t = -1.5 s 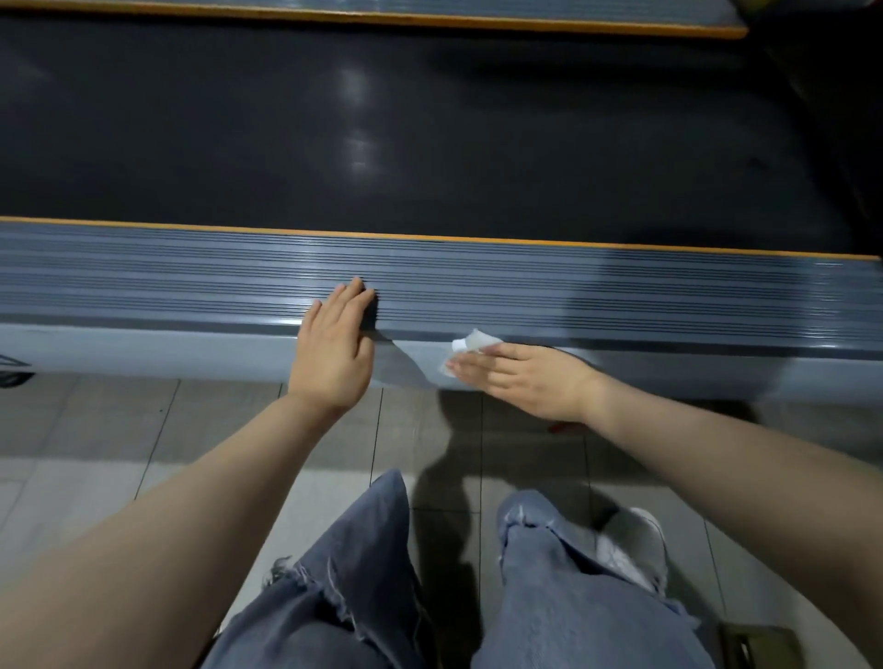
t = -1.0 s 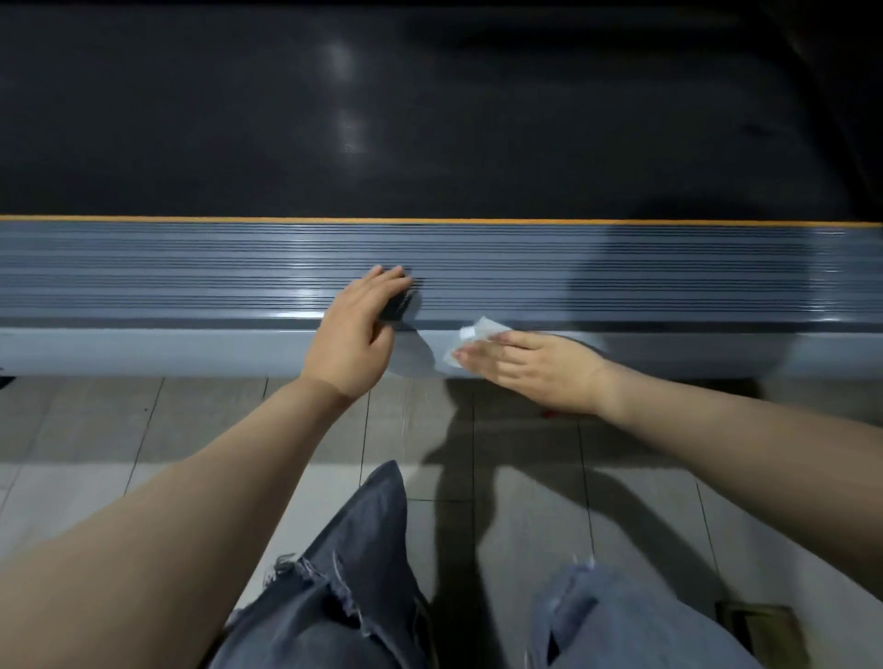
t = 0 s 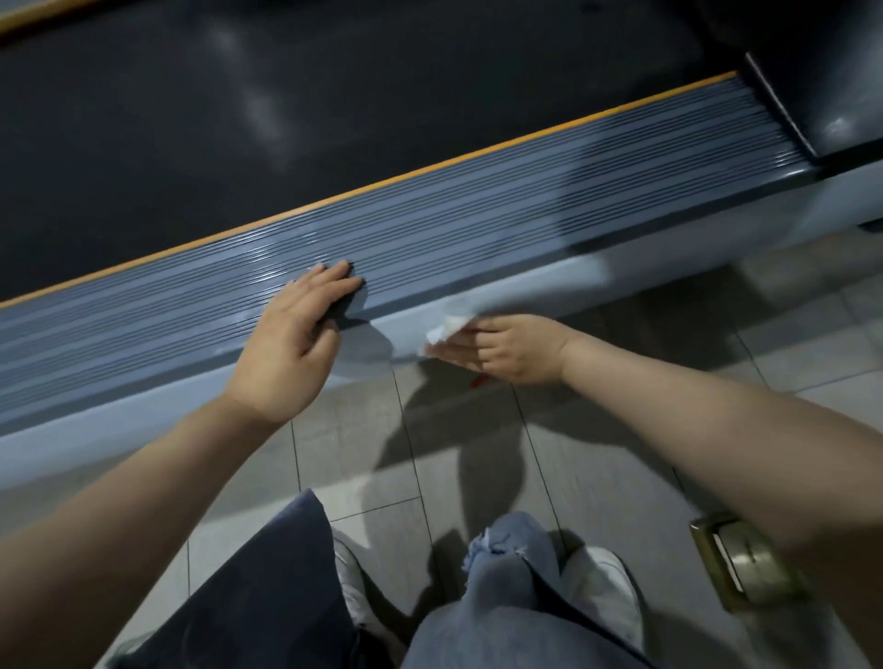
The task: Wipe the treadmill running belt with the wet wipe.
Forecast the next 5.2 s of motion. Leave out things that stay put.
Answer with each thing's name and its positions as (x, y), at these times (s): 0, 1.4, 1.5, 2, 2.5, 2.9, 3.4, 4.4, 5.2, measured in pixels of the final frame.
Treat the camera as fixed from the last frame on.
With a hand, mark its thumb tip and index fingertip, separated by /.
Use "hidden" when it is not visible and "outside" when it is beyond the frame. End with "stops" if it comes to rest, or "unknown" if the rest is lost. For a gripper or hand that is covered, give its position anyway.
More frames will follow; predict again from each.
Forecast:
white wet wipe: (448, 332) (535, 342) (529, 342) (529, 345) (556, 318) (578, 313) (676, 230) (797, 182) (809, 193)
left hand: (325, 327)/(356, 275) (532, 224)/(564, 194) (531, 221)/(563, 191) (531, 221)/(563, 191) (529, 221)/(563, 194) (530, 219)/(564, 194) (530, 217)/(562, 192) (770, 181)/(790, 153) (764, 179)/(789, 151)
right hand: (491, 345)/(446, 331) (516, 376)/(527, 351) (533, 367)/(539, 334) (542, 345)/(537, 349) (556, 320)/(560, 311) (572, 315)/(580, 307) (662, 247)/(672, 234) (794, 192)/(794, 193) (772, 200)/(811, 194)

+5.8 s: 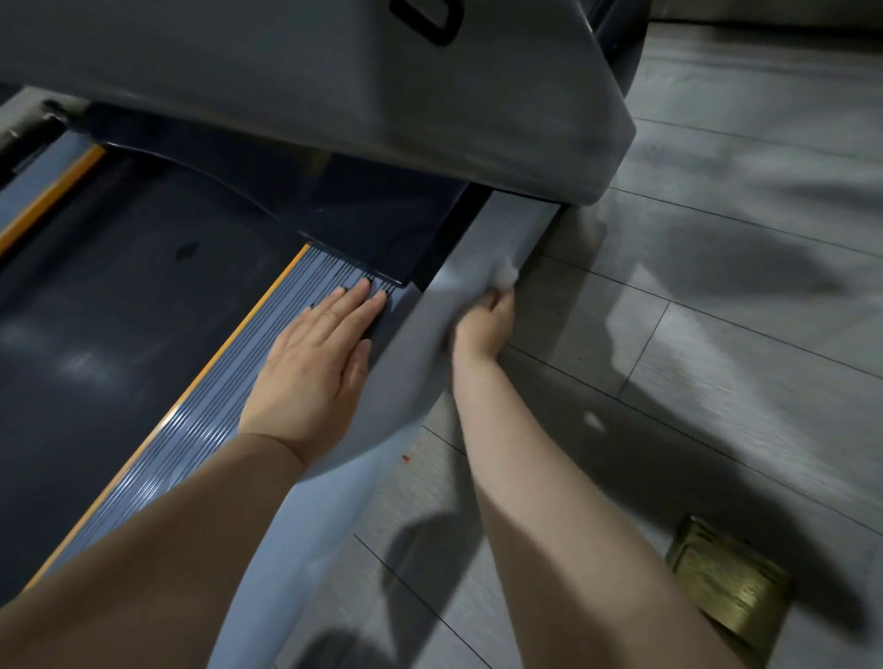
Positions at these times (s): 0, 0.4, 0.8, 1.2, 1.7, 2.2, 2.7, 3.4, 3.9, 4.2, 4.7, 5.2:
white wet wipe: (504, 277) (505, 222) (527, 204) (528, 201) (490, 212) (444, 225) (358, 229) (136, 532) outside outside outside outside
left hand: (364, 337)/(378, 288) (363, 337)/(377, 288) (364, 336)/(377, 288) (363, 337)/(377, 288) (358, 343)/(373, 297) (350, 345)/(365, 298) (280, 339)/(295, 327) (1, 645)/(17, 594) outside outside outside outside
right hand: (485, 290)/(492, 275) (497, 251)/(510, 222) (508, 208)/(527, 194) (528, 217)/(527, 202) (550, 213)/(542, 209) (442, 242)/(450, 212) (367, 235)/(351, 214) (148, 559)/(119, 527) outside outside outside outside

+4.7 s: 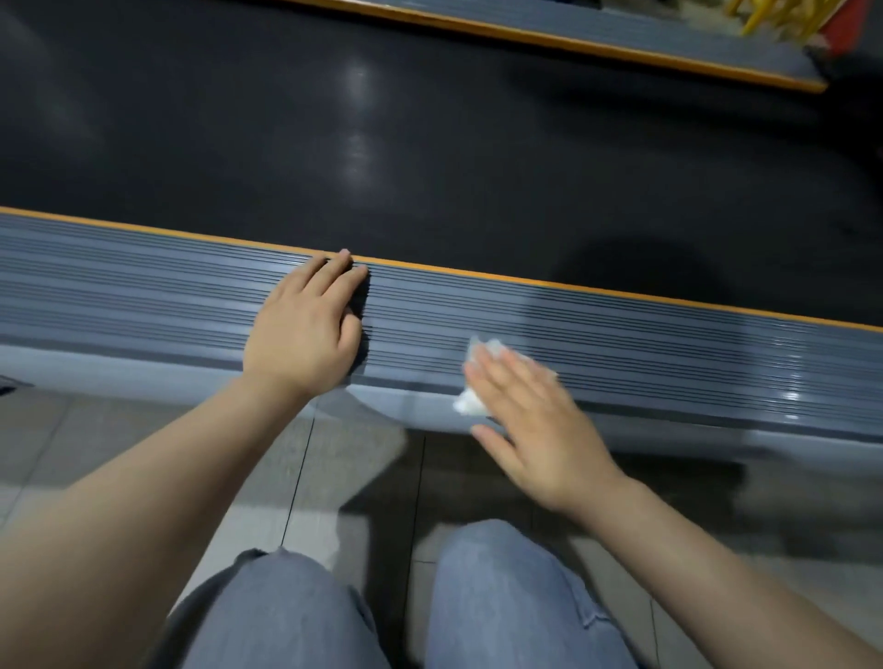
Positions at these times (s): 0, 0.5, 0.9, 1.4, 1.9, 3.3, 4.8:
white wet wipe: (483, 378) (469, 432) (411, 419) (425, 430) (413, 434) (251, 417) (189, 409)
left hand: (348, 309)/(357, 267) (348, 311)/(358, 269) (332, 305)/(346, 265) (197, 321)/(192, 276) (186, 319)/(187, 273) (22, 292)/(32, 257) outside
right hand: (476, 421)/(468, 362) (510, 449)/(495, 430) (465, 440)/(447, 421) (476, 447)/(461, 427) (451, 453)/(429, 436) (287, 440)/(255, 426) (223, 429)/(195, 415)

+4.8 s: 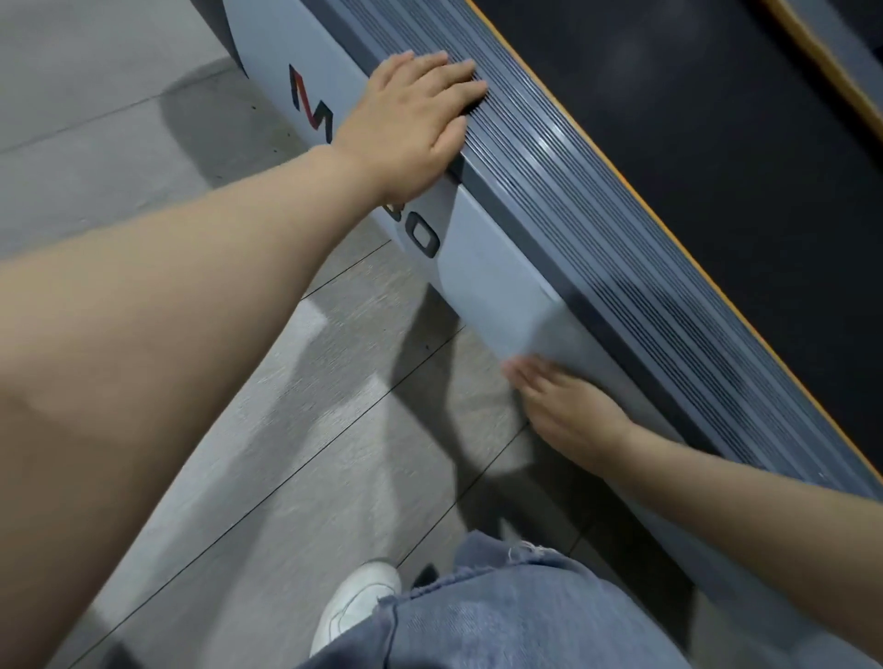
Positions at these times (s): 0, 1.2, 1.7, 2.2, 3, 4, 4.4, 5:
white wet wipe: (510, 367) (497, 321) (464, 196) (379, 105) hidden (378, 187) (377, 152) (376, 91)
left hand: (460, 117)/(476, 80) (463, 115)/(484, 79) (459, 112)/(480, 79) (387, 18)/outside (361, 27)/outside outside outside outside
right hand: (531, 410)/(509, 375) (537, 347)/(523, 318) (484, 244)/(474, 231) (384, 172)/(372, 137) (470, 346)/(461, 320) (398, 229)/(389, 205) (351, 167)/(345, 147) (381, 132)/(379, 118)

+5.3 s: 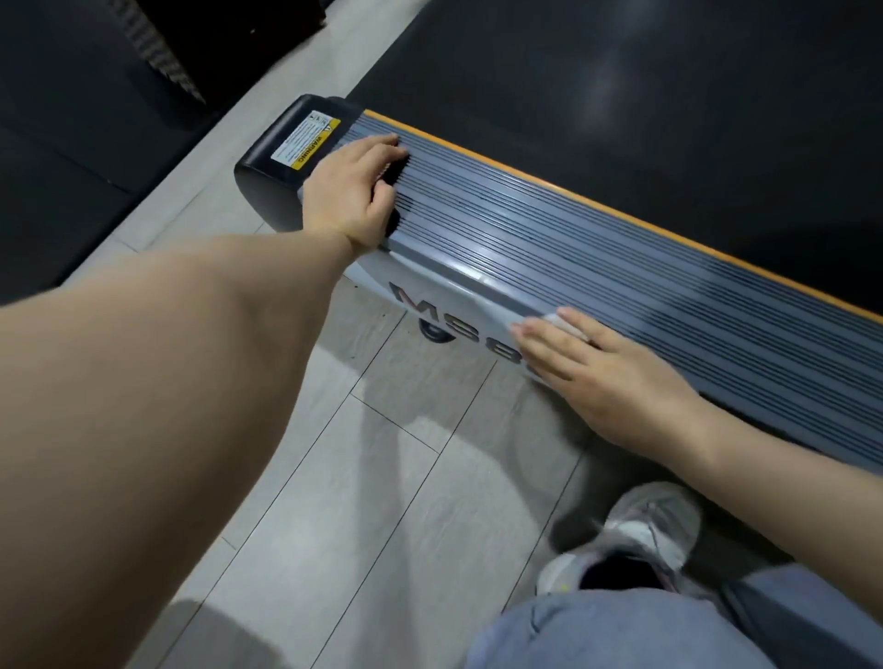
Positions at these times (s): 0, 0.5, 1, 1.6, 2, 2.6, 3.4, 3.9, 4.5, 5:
white wet wipe: (549, 331) (462, 317) (348, 258) (315, 246) (314, 251) (314, 257) (466, 346) (407, 310) (305, 182) (343, 191)
left hand: (384, 177)/(402, 151) (401, 177)/(390, 139) (351, 188)/(373, 159) (301, 175)/(319, 148) (324, 154)/(329, 123) (261, 152)/(251, 148) (322, 197)/(323, 165) (300, 185)/(318, 162) (266, 167)/(304, 155) (284, 175)/(305, 159)
right hand: (574, 370)/(530, 324) (493, 361)/(450, 316) (367, 306)/(340, 268) (334, 291)/(304, 252) (350, 278)/(329, 241) (347, 295)/(314, 261) (504, 365)/(478, 344) (437, 331)/(432, 311) (290, 207)/(317, 154) (371, 194)/(347, 174)

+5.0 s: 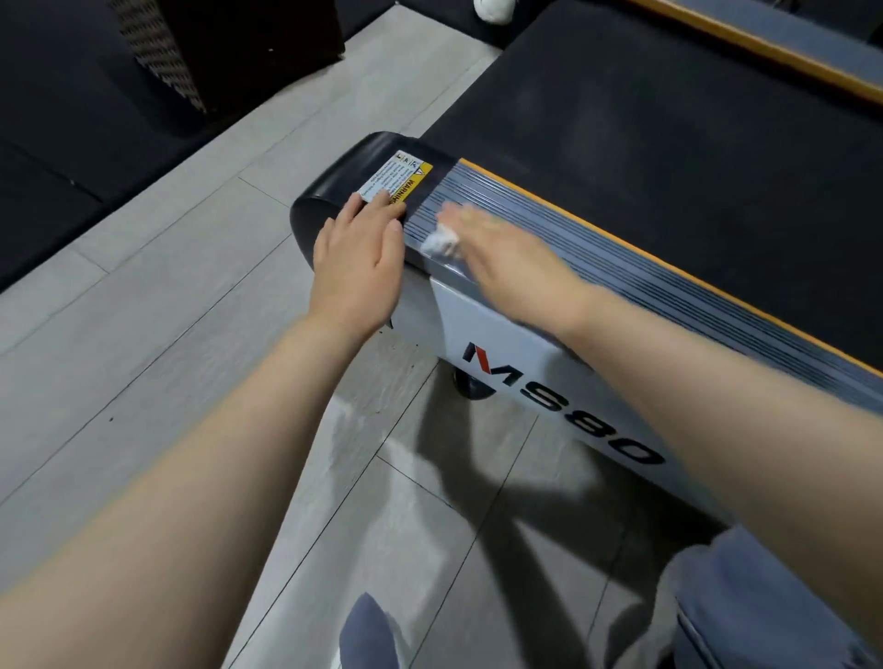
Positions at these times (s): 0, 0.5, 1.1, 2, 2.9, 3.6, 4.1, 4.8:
white wet wipe: (441, 240) (595, 213) (562, 287) (686, 370) (820, 432) outside outside outside
left hand: (387, 217)/(400, 200) (441, 235)/(445, 203) (459, 242)/(456, 206) (661, 291)/(687, 267) (735, 330)/(729, 309) (837, 384)/(827, 349) (832, 388)/(829, 349) (830, 391)/(822, 351)
right hand: (477, 248)/(446, 223) (617, 228)/(601, 212) (569, 321)/(547, 303) (709, 414)/(664, 402) (832, 470)/(793, 434) outside outside outside

